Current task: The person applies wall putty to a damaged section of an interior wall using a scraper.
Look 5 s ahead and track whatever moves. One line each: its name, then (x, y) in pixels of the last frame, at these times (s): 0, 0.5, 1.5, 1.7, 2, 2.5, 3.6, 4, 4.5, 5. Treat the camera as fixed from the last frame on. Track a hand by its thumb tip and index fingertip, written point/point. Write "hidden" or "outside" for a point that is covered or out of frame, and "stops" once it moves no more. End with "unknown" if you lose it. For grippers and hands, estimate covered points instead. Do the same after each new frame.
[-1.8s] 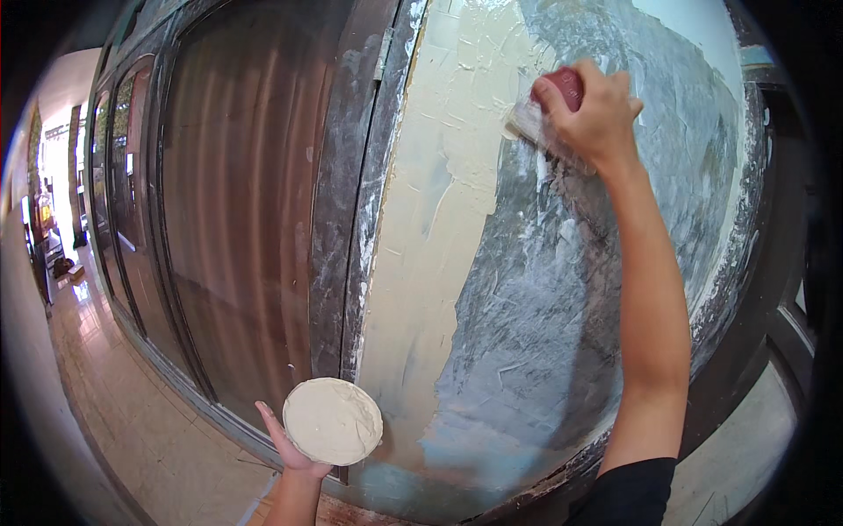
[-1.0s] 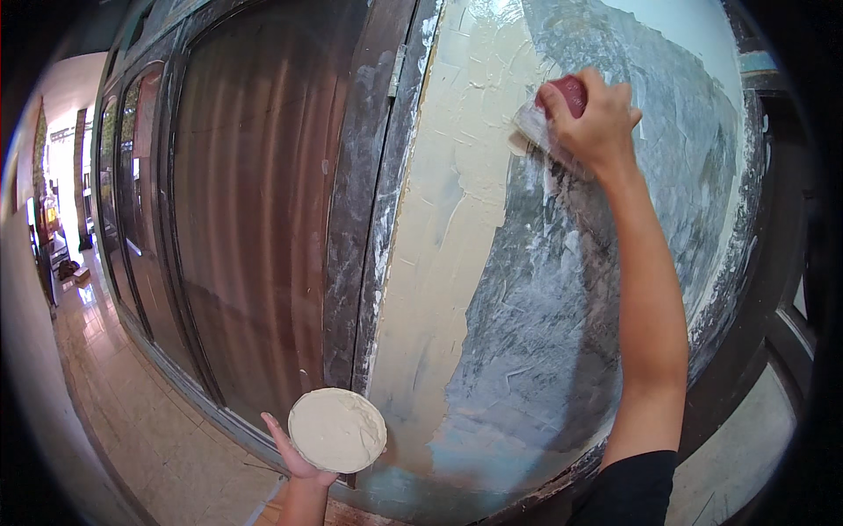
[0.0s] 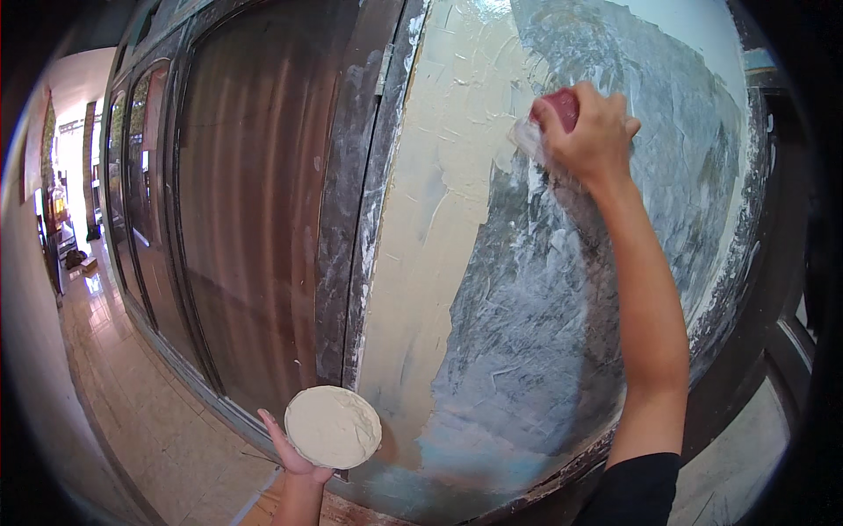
round tub of cream putty: (333, 427) (338, 435) (364, 405) (375, 408) (387, 415) (400, 422) (379, 392) (369, 390) (354, 385) (342, 385)
red plastic putty scraper: (549, 129) (534, 147) (473, 379) (479, 390) (481, 395) (482, 382) (530, 192) (538, 176) (560, 154) (546, 172)
left hand: (257, 413)/(316, 393) (264, 422)/(324, 401) (267, 368)/(362, 354) (278, 366)/(375, 356) (294, 366)/(392, 362) (305, 369)/(407, 368) (295, 351)/(378, 342) (285, 352)/(365, 341) (273, 350)/(349, 341) (259, 352)/(335, 340)
right hand: (539, 108)/(568, 102) (530, 119)/(559, 110) (480, 420)/(476, 402) (480, 433)/(479, 413) (488, 437)/(477, 418) (510, 399)/(494, 389) (530, 169)/(551, 150) (529, 156)/(559, 139) (541, 137)/(575, 124) (532, 149)/(567, 132)

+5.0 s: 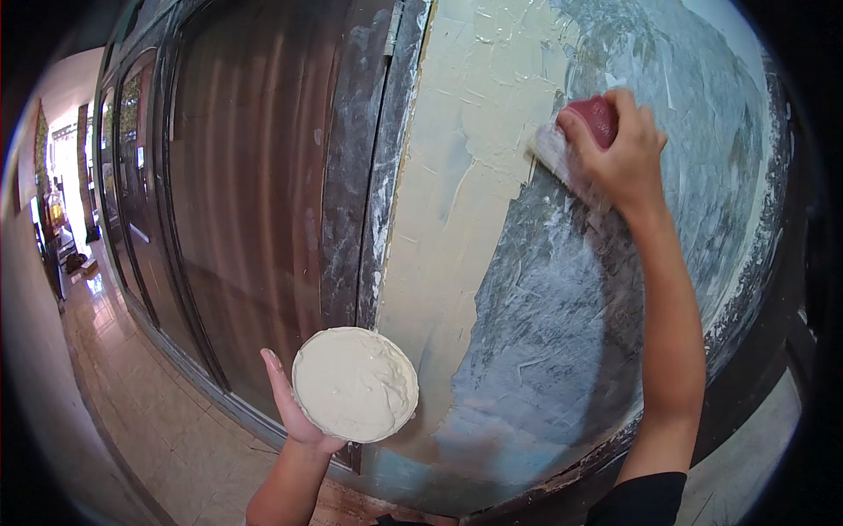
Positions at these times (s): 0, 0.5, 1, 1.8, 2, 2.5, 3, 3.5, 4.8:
round tub of cream putty: (356, 385) (342, 390) (334, 394) (398, 425) (405, 441) (384, 432) (387, 429) (397, 439) (420, 447)
red plastic putty scraper: (577, 145) (559, 173) (569, 161) (489, 391) (495, 411) (526, 392) (501, 424) (494, 426) (526, 336)
left hand: (261, 353)/(346, 336) (251, 356)/(337, 338) (243, 365)/(323, 345) (293, 376)/(396, 360) (299, 386)/(413, 379) (275, 381)/(385, 371) (282, 381)/(389, 370) (294, 385)/(401, 378) (307, 391)/(419, 382)
right hand: (562, 118)/(598, 103) (553, 143)/(587, 124) (553, 140)/(585, 121) (474, 353)/(473, 358) (481, 379)/(482, 384) (551, 428)/(532, 416) (518, 471)/(498, 460) (506, 468)/(485, 456) (556, 348)/(552, 329)

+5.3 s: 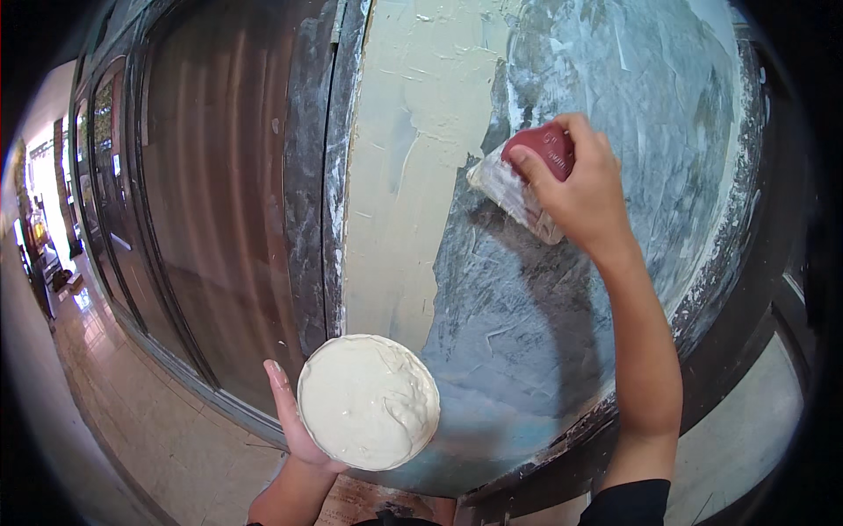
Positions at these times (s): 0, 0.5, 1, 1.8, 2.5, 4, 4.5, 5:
round tub of cream putty: (369, 402) (358, 395) (348, 387) (321, 398) (308, 402) (306, 413) (352, 441) (383, 475)
red plastic putty scraper: (526, 178) (499, 183) (517, 158) (498, 174) (519, 146) (511, 199) (427, 404) (439, 445)
right hand: (514, 158)/(542, 136) (487, 173)/(517, 142) (500, 154)/(530, 128) (488, 159)/(519, 134) (500, 131)/(536, 112) (497, 183)/(531, 152) (403, 380)/(398, 383) (422, 419)/(406, 428)

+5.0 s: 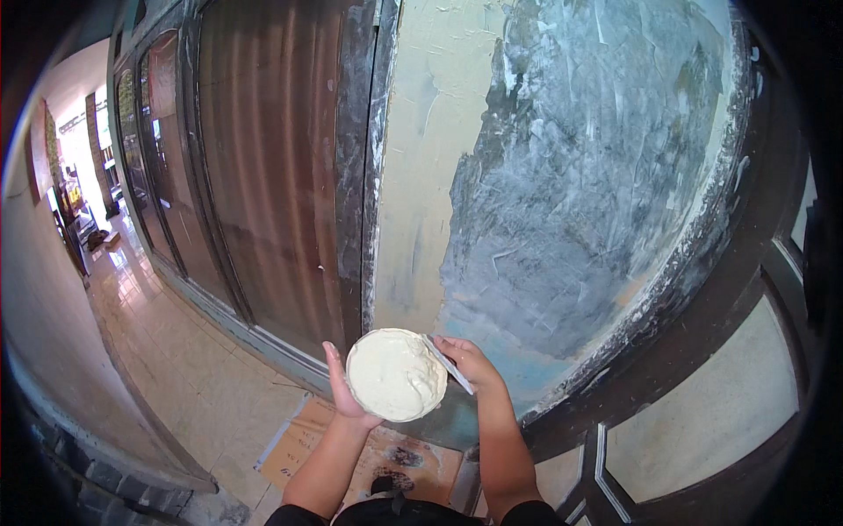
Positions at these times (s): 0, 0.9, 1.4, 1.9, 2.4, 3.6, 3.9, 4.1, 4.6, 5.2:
round tub of cream putty: (395, 375) (400, 349) (389, 343) (379, 340) (372, 341) (391, 348) (386, 349) (380, 348) (371, 343) (365, 347)
red plastic putty scraper: (449, 363) (480, 363) (452, 361) (428, 356) (411, 355) (445, 330) (466, 304) (471, 295) (468, 278) (470, 275)
left hand: (323, 343)/(394, 335) (334, 321)/(397, 315) (331, 310)/(391, 310) (326, 308)/(384, 308) (319, 311)/(376, 309) (326, 322)/(389, 312) (323, 331)/(376, 318) (319, 334)/(368, 318) (309, 331)/(358, 312) (303, 339)/(351, 318)
right hand: (436, 335)/(422, 345) (495, 388)/(477, 375) (470, 389)/(444, 375) (446, 384)/(423, 371) (429, 382)/(405, 370) (456, 341)/(454, 330) (475, 313)/(476, 305) (480, 296)/(483, 288) (481, 276)/(483, 268) (472, 268)/(484, 257)

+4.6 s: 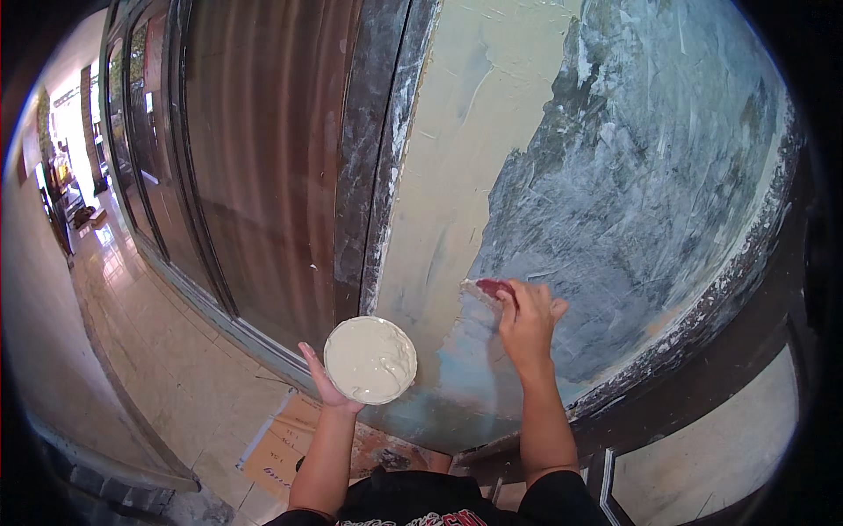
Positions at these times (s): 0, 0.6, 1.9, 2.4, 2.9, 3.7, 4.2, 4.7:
round tub of cream putty: (370, 360) (364, 365) (371, 366) (373, 366) (375, 362) (379, 354) (382, 318) (393, 311)
red plastic putty scraper: (490, 295) (492, 292) (485, 299) (500, 276) (498, 282) (518, 260) (490, 304) (484, 311)
right hand: (504, 293)/(508, 284) (495, 284)/(511, 272) (487, 287)/(501, 279) (496, 270)/(511, 263) (495, 273)/(511, 265) (536, 266)/(544, 256) (515, 346)/(499, 325) (504, 354)/(490, 340)

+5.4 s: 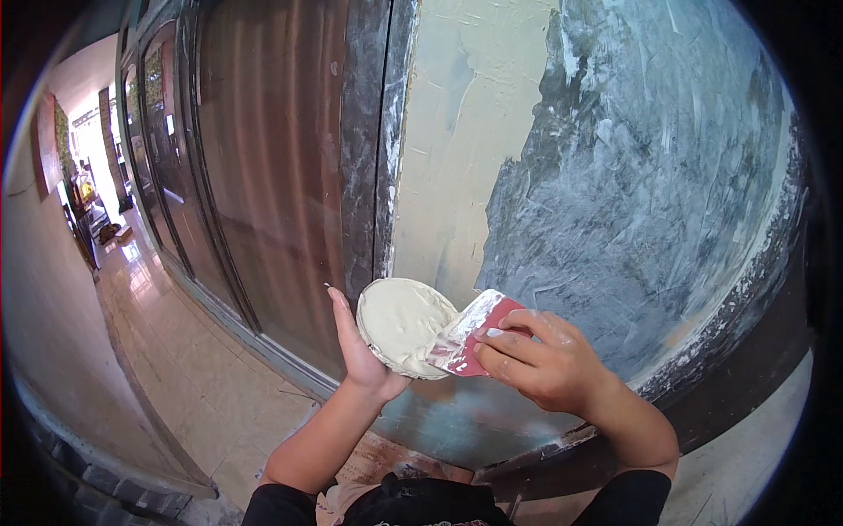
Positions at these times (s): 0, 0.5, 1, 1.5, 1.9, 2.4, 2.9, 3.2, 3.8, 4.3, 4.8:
round tub of cream putty: (407, 329) (422, 337) (426, 365) (416, 367) (412, 367) (407, 367) (399, 370) (399, 367) (399, 356) (399, 346) (411, 336)
red plastic putty scraper: (476, 334) (481, 314) (513, 279) (506, 281) (499, 291) (501, 282) (500, 285) (510, 283) (487, 313) (498, 296) (510, 328)
left hand: (328, 289)/(417, 282) (335, 296)/(430, 287) (353, 330)/(432, 326) (343, 331)/(422, 326) unknown
right hand: (501, 370)/(484, 352) (516, 329)/(510, 314) (526, 276)/(530, 255) (514, 272)/(523, 251) (509, 279)/(518, 259) (508, 275)/(519, 256) (507, 278)/(517, 261) (518, 268)/(533, 251) (497, 299)/(507, 280) (533, 318)/(526, 307) (528, 371)/(520, 355)

